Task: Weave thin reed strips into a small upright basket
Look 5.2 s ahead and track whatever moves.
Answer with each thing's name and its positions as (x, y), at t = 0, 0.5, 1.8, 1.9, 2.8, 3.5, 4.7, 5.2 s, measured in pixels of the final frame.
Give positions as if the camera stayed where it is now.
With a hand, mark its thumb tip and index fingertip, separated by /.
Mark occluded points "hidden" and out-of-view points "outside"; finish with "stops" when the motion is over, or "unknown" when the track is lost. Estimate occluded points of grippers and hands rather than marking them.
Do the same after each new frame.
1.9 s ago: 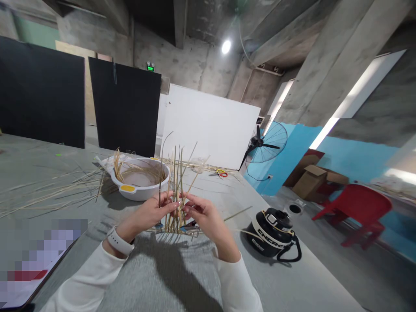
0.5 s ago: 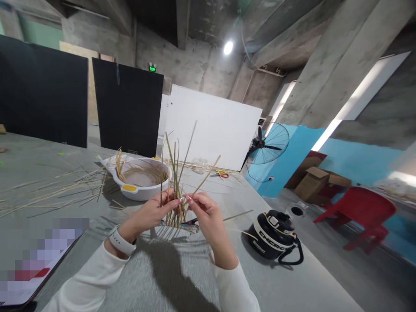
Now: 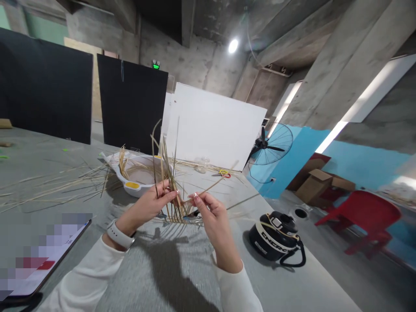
partly woven reed basket: (177, 206) (176, 206) (182, 207) (182, 208) (187, 216) (193, 224) (185, 227) (191, 226)
left hand: (180, 192)/(181, 194) (178, 186)/(178, 190) (185, 195)/(180, 203) (185, 195)/(181, 203) (188, 211)/(183, 225) (191, 223)/(189, 226) (188, 217)/(182, 224) (192, 223)/(188, 230)
right hand: (196, 195)/(190, 201) (204, 196)/(198, 201) (200, 210)/(191, 207) (201, 211)/(191, 206) (181, 226)/(184, 228) (197, 218)/(204, 228) (193, 223)/(197, 232) (196, 217)/(197, 223)

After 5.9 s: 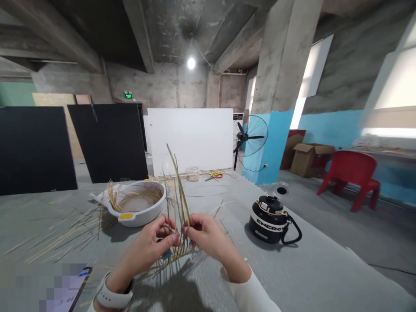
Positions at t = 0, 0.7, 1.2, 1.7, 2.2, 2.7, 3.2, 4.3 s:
left hand: (179, 235)/(176, 232) (180, 232)/(176, 233) (179, 230)/(176, 223) (180, 232)/(178, 221) (179, 233)/(177, 227) (174, 232)/(176, 228) (177, 222)/(176, 234) (181, 232)/(179, 234)
right hand: (184, 230)/(186, 235) (187, 234)/(184, 240) (181, 225)/(184, 233) (180, 224)/(183, 232) (180, 227)/(181, 231) (179, 227)/(179, 230) (180, 225)/(180, 229) (184, 224)/(183, 228)

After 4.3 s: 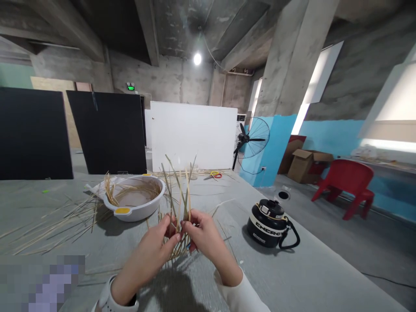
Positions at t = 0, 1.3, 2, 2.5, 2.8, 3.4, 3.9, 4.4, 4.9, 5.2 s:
partly woven reed basket: (180, 234) (175, 239) (173, 238) (170, 240) (171, 240) (175, 235) (174, 237) (173, 241) (172, 238) (169, 237)
left hand: (180, 231)/(178, 234) (182, 238)/(177, 240) (178, 224)/(179, 219) (180, 227)/(178, 231) (179, 226)/(177, 232) (181, 219)/(179, 224) (181, 226)/(179, 233) (182, 230)/(180, 218) (178, 224)/(176, 216) (175, 220)/(174, 214)
right hand: (183, 224)/(182, 227) (185, 226)/(179, 230) (181, 219)/(181, 222) (176, 226)/(178, 230) (179, 227)/(184, 230) (186, 215)/(186, 220) (184, 223)/(180, 228) (187, 229)/(187, 238) (184, 220)/(179, 224) (184, 217)/(181, 214)

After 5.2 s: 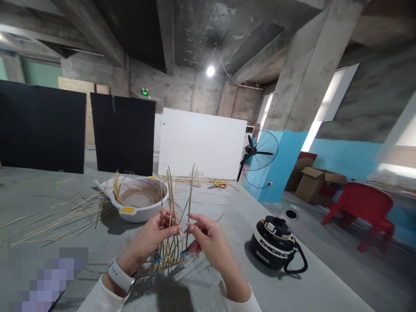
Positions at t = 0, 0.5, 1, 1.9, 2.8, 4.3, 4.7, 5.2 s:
left hand: (181, 226)/(180, 219) (186, 233)/(182, 228) (185, 226)/(181, 230) (179, 222)/(179, 228) (173, 213)/(172, 217) (176, 215)/(174, 220) (175, 215)/(174, 221) (177, 219)/(177, 224)
right hand: (190, 223)/(186, 220) (188, 221)/(191, 213) (186, 219)/(191, 224) (185, 222)/(188, 228) (190, 223)/(193, 222) (181, 237)/(176, 227) (195, 223)/(193, 223) (179, 234)/(178, 235)

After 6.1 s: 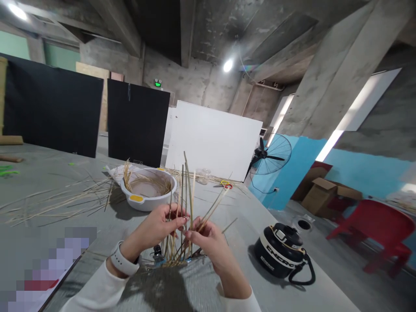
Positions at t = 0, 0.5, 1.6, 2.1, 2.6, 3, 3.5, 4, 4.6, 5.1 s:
left hand: (188, 218)/(189, 218) (187, 220)/(181, 222) (191, 224)/(190, 226) (190, 220)/(189, 222) (188, 216)/(186, 219) (187, 218)/(186, 221) (186, 220)/(187, 223) (185, 222)/(186, 223) (189, 234)/(185, 228) (184, 225)/(179, 229)
right hand: (187, 231)/(193, 231) (184, 237)/(182, 239) (183, 239)/(178, 241) (195, 221)/(189, 229) (199, 216)/(197, 227) (190, 222)/(190, 229) (183, 228)/(184, 236) (180, 233)/(181, 244) (189, 226)/(191, 237) (187, 226)/(188, 236)

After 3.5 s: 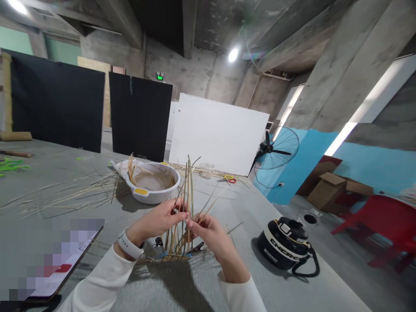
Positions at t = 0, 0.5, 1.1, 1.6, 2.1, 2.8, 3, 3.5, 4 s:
left hand: (190, 213)/(191, 216) (190, 215)/(191, 216) (194, 226)/(189, 221) (188, 217)/(184, 221) (192, 232)/(191, 229) (186, 218)/(187, 220) (188, 219)/(188, 220) (181, 218)/(180, 220) (188, 217)/(187, 221)
right hand: (187, 220)/(188, 228) (184, 226)/(185, 236) (193, 219)/(196, 229) (191, 219)/(192, 229) (191, 221)/(187, 220) (190, 217)/(188, 208) (189, 218)/(191, 202) (191, 215)/(192, 211) (193, 215)/(192, 216)

